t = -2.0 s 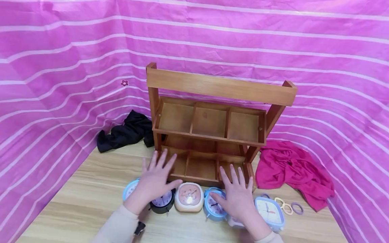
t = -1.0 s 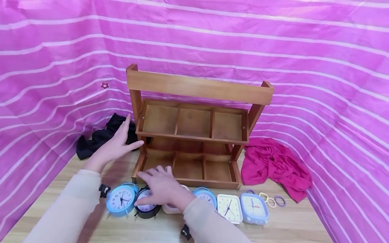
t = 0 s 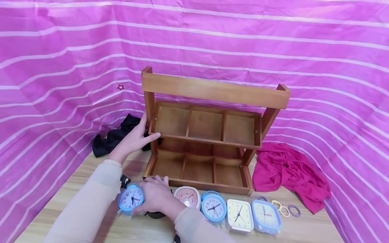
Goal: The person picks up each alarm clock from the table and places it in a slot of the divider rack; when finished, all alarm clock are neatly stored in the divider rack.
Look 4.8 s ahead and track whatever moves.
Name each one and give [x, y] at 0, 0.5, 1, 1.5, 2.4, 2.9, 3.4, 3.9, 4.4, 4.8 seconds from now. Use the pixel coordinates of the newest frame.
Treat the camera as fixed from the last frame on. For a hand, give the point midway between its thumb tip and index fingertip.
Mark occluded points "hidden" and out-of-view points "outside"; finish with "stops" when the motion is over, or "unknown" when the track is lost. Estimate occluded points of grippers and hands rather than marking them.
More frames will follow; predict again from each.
small round blue alarm clock: [132, 198] [132, 199] [132, 185] [160, 165] [169, 167] stops
right hand: [127, 201] [128, 201] [130, 187] [158, 165] [166, 167] [167, 169] [163, 165] [154, 195] [153, 204] [153, 204]

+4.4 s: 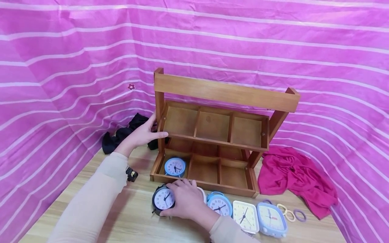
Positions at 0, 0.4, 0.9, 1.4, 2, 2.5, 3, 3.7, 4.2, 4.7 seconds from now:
round black alarm clock: [165, 200] [165, 199] [163, 199] [164, 191] [194, 170] [205, 166] [207, 169] [205, 171] stops
right hand: [160, 201] [160, 202] [157, 201] [160, 194] [190, 172] [202, 167] [203, 170] [203, 172] [203, 172] [206, 165]

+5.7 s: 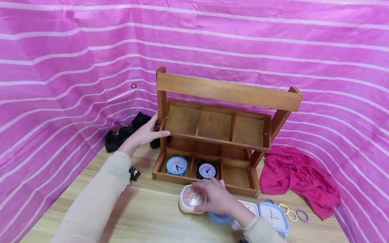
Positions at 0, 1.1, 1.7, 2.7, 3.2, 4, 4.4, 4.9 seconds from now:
pink and cream alarm clock: [193, 199] [191, 206] [201, 191] [239, 170] [238, 172] stops
right hand: [190, 200] [188, 209] [199, 193] [238, 173] [236, 174] [236, 177] [231, 182] [217, 206]

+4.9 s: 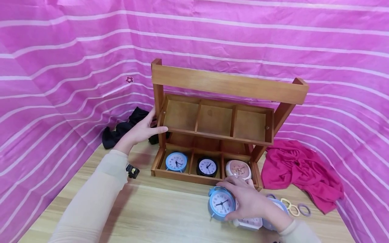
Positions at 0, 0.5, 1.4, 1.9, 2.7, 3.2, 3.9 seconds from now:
round blue alarm clock with handle: [222, 204] [222, 204] [201, 175] [189, 126] [182, 117] stops
right hand: [218, 204] [217, 207] [195, 178] [184, 127] [178, 116] stops

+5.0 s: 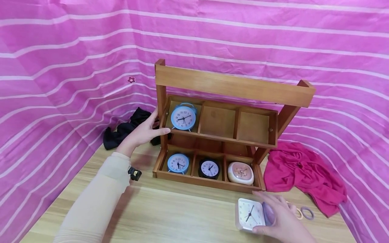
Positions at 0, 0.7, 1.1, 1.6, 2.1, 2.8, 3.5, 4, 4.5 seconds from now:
square white alarm clock: [250, 215] [251, 215] [250, 212] [244, 179] [230, 136] [220, 120] [218, 124] stops
right hand: [250, 213] [250, 218] [248, 215] [244, 182] [230, 139] [219, 120] [217, 123] [221, 123] [246, 152]

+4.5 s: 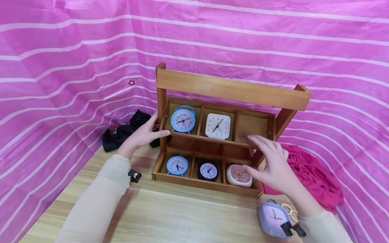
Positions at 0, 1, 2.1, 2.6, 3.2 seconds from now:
square lavender-blue alarm clock: [275, 219] [276, 218] [275, 207] [274, 160] [260, 131]
right hand: [244, 153] [271, 222] [272, 208] [272, 161] [258, 131]

